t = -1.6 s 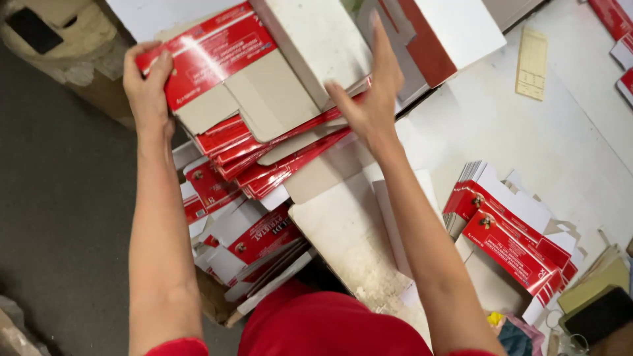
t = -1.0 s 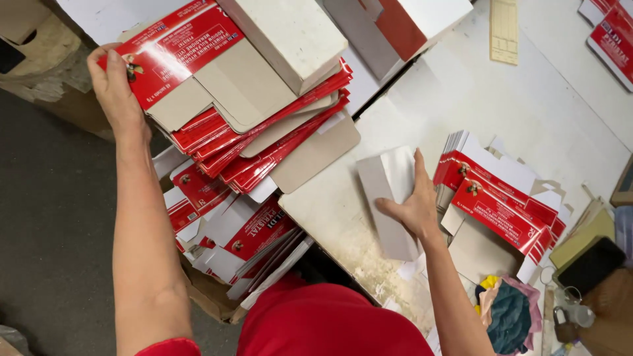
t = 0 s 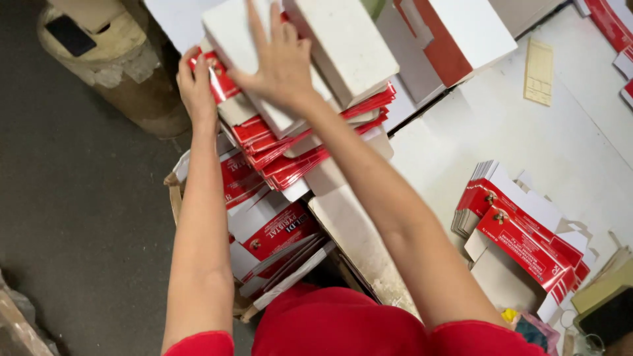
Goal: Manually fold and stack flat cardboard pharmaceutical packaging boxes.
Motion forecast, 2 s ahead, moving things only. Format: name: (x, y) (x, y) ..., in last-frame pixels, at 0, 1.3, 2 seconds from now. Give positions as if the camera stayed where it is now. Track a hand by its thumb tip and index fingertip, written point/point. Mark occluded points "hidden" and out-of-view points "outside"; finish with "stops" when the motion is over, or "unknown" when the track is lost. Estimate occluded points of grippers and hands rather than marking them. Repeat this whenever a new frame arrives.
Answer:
white rectangular block: (262, 64) (312, 60) (312, 60)
stack of flat red and white cartons: (514, 225) (519, 219) (516, 208)
red and white medicine carton: (516, 265) (505, 252) (490, 230)
left hand: (200, 58)/(197, 48) (460, 198)/(468, 182) (464, 209)/(455, 188)
right hand: (231, 75)/outside (551, 283)/(611, 297) (528, 241)/(578, 244)

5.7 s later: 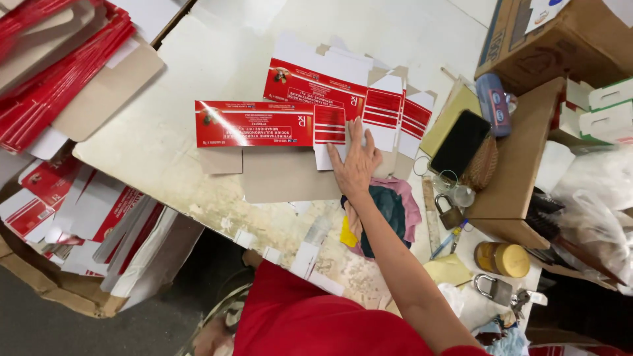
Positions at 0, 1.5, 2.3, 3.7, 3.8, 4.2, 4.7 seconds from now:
red and white medicine carton: (275, 141) (288, 135) (288, 135) (288, 135) (285, 134) (292, 149) (292, 223)
left hand: (239, 341)/(234, 332) (236, 237)/(248, 230) (253, 184)/(262, 175) (262, 187)/(266, 184) (266, 188)/(269, 184) (257, 158)/(267, 134) (287, 199)/(296, 174)
right hand: (328, 147)/(361, 120) (383, 170)/(409, 151) (387, 174)/(403, 160) (358, 161)/(395, 140) (338, 154)/(386, 127) (347, 186)/(392, 151) (359, 188)/(395, 154)

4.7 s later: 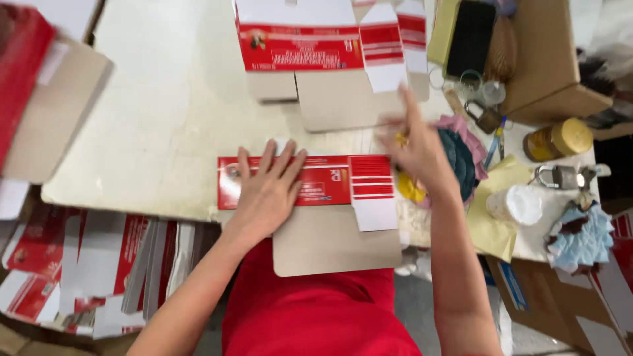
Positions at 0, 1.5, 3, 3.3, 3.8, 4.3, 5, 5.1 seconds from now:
red and white medicine carton: (321, 57) (315, 202) (323, 215) (332, 212) (344, 220) stops
left hand: (298, 179)/(299, 148) (234, 153)/(262, 153) (301, 215)/(270, 161) (304, 215)/(259, 154) (316, 220)/(287, 168) (315, 219)/(288, 174) stops
right hand: (375, 139)/(403, 85) (388, 141)/(413, 95) (390, 181)/(422, 136) (391, 177)/(432, 137) (406, 196)/(442, 158) (539, 243)/(520, 227) (438, 190)/(426, 176) (439, 188)/(428, 177)

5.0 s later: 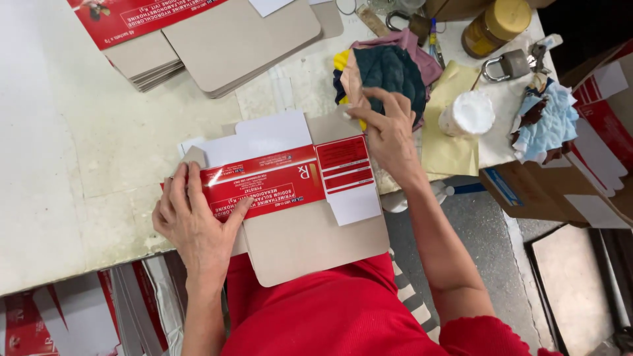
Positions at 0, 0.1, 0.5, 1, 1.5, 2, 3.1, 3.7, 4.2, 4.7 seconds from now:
red and white medicine carton: (282, 196) (281, 195) (283, 192) (263, 192) (272, 201) (272, 211) (268, 209) (256, 192) stops
red and white medicine carton: (196, 25) (196, 25) (196, 25) (196, 25) (196, 25) (196, 25) (196, 25) (196, 25) (196, 25) outside
left hand: (253, 201)/(195, 166) (253, 201)/(194, 168) (250, 195)/(193, 173) (239, 193)/(178, 172) (233, 133)/(241, 109) (254, 204)/(243, 199) (221, 179)/(219, 182) (246, 155)/(219, 116) (247, 157)/(212, 114) (239, 152)/(214, 110)
right hand: (374, 122)/(355, 112) (374, 119)/(358, 111) (315, 118)/(303, 109) (258, 141)/(226, 135) (329, 140)/(379, 95) (303, 181)/(274, 119) (306, 134)/(317, 85) (276, 130)/(274, 79) (253, 56)/outside outside

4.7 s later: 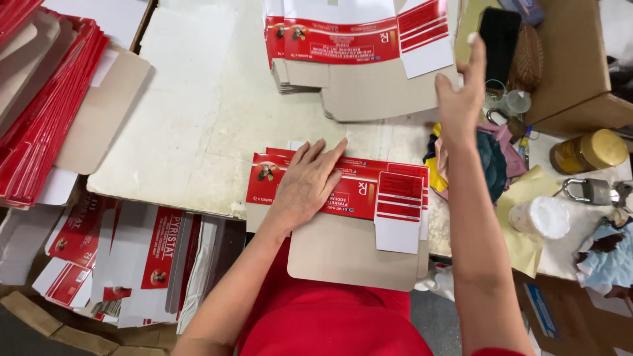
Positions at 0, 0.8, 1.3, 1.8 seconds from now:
red and white medicine carton: (338, 210) (402, 253) hidden hidden
red and white medicine carton: (368, 54) (311, 201) (338, 201) (351, 206)
left hand: (343, 175)/(340, 137) (252, 157)/(277, 135) (259, 162)/(277, 135) (292, 168)/(309, 166)
right hand: (435, 82)/(481, 39) (364, 163)/(379, 121) (432, 156)/(450, 127) (434, 175)/(453, 149)

